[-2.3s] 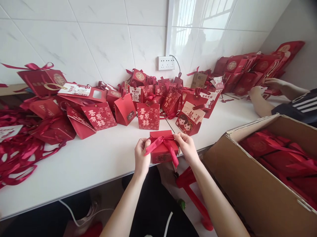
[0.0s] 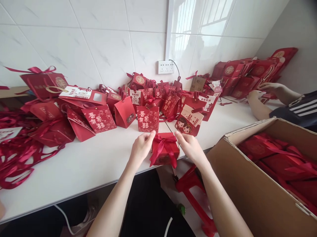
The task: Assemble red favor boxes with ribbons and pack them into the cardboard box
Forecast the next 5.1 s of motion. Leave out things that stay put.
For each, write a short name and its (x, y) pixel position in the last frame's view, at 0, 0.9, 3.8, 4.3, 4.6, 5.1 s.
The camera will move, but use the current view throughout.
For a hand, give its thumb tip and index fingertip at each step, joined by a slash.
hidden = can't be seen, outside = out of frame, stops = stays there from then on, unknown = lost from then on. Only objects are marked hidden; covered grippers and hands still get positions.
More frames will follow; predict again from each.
red favor box with ribbon bow and gold emblem: (55, 133) (55, 133) hidden (144, 153) (168, 147) (170, 148)
right hand: (177, 133)/(184, 147) (172, 159)/(175, 133) unknown

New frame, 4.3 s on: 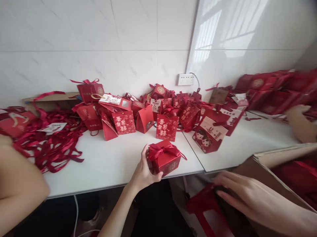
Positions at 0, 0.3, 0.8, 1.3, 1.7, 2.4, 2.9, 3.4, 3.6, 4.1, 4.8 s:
red favor box with ribbon bow and gold emblem: (164, 158) (189, 156) (192, 157) (190, 153) (196, 154) stops
left hand: (162, 169)/(147, 144) (192, 187)/(179, 159) (183, 140)/(181, 141) (195, 169)/(194, 175) (187, 147)/(186, 139) (190, 160)/(188, 139) (193, 143)/(190, 144) (191, 144)/(190, 146) (190, 140)/(187, 136) (183, 137)/(180, 142) (181, 138)/(178, 143)
right hand: (214, 188)/(215, 189) (197, 164)/(195, 146) (194, 168)/(196, 140) (197, 165)/(192, 150) (192, 168)/(189, 157) (201, 164)/(197, 166) (205, 149)/(211, 158) (202, 160)/(215, 166) (207, 160)/(219, 168) (192, 138)/(199, 143) (190, 152)/(193, 141)

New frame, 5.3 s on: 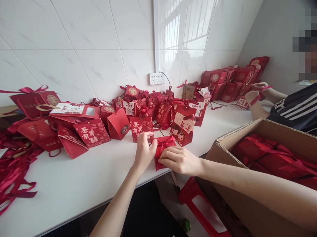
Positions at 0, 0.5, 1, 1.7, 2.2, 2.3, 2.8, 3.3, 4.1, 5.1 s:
left hand: (156, 139)/(155, 137) (161, 144)/(162, 146) (162, 144)/(162, 146) (155, 140)/(154, 145) (155, 142)/(154, 147) (157, 142)/(155, 147) (155, 140)/(155, 146) (165, 145)/(166, 147) (166, 144)/(166, 146) (157, 139)/(154, 144)
right hand: (163, 161)/(160, 162) (160, 168)/(161, 164) (172, 152)/(185, 153) (167, 141)/(174, 144) (170, 137)/(172, 136) (166, 140)/(167, 135) (167, 149)/(166, 151) (168, 155)/(166, 156) (173, 143)/(185, 153) (169, 142)/(179, 144)

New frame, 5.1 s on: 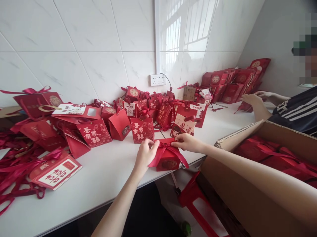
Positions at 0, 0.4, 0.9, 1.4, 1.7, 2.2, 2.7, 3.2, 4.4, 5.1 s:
red favor box with ribbon bow and gold emblem: (167, 155) (167, 154) (168, 154) (168, 153) (169, 152) (167, 152) (167, 152) (169, 153) (213, 152) outside
left hand: (158, 141)/(154, 145) (155, 143)/(154, 148) (157, 142)/(156, 147) (161, 141)/(161, 141) (165, 144)/(166, 144) (164, 142)/(162, 137) (155, 137)/(153, 145) (158, 137)/(158, 144) (151, 136)/(149, 141) (246, 172)/(250, 168)
right hand: (170, 144)/(180, 146) (172, 143)/(179, 144) (164, 149)/(162, 147) (167, 162)/(163, 162) (169, 175)/(167, 172) (171, 139)/(180, 145) (173, 139)/(181, 145) (163, 151)/(165, 137) (219, 132)/(200, 128) outside

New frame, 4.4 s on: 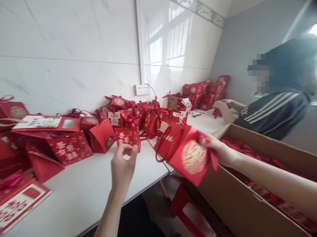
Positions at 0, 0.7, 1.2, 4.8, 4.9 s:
red favor box with ribbon bow and gold emblem: (192, 155) (287, 166) (314, 180) hidden hidden
red favor box with ribbon bow and cord handle: (11, 113) hidden hidden (140, 102) (159, 129)
left hand: (137, 146)/(134, 151) (221, 170)/(224, 167) (223, 177)/(224, 166) (135, 111)/(111, 87) (154, 142)/(139, 120)
right hand: (195, 137)/(181, 134) (302, 161)/(293, 146) (301, 161)/(316, 148) (201, 169)/(201, 176) (196, 164)/(195, 170)

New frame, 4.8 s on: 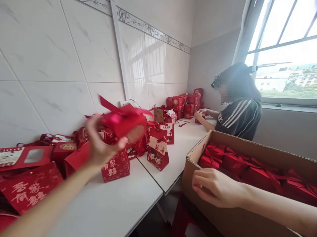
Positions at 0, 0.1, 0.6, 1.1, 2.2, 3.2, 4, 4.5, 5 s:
red favor box with ribbon bow and cord handle: (125, 125) (146, 150) (157, 172) (158, 168) (159, 170) (155, 178) (156, 182) (157, 183) (158, 185)
left hand: (121, 133)/(93, 112) (144, 162)/(125, 141) (143, 169)/(143, 163) (155, 177)/(145, 155) (145, 167)/(146, 163) (156, 171)/(156, 169) (159, 171)/(154, 173) (160, 172)/(158, 172) (162, 173)/(159, 174)
right hand: (194, 184)/(196, 192) (189, 180)/(189, 186) (162, 170)/(167, 161) (165, 181)/(159, 155) (158, 174)/(159, 170) (164, 189)/(163, 190) (167, 183)/(166, 188) (170, 187)/(170, 195) (168, 192)/(170, 197)

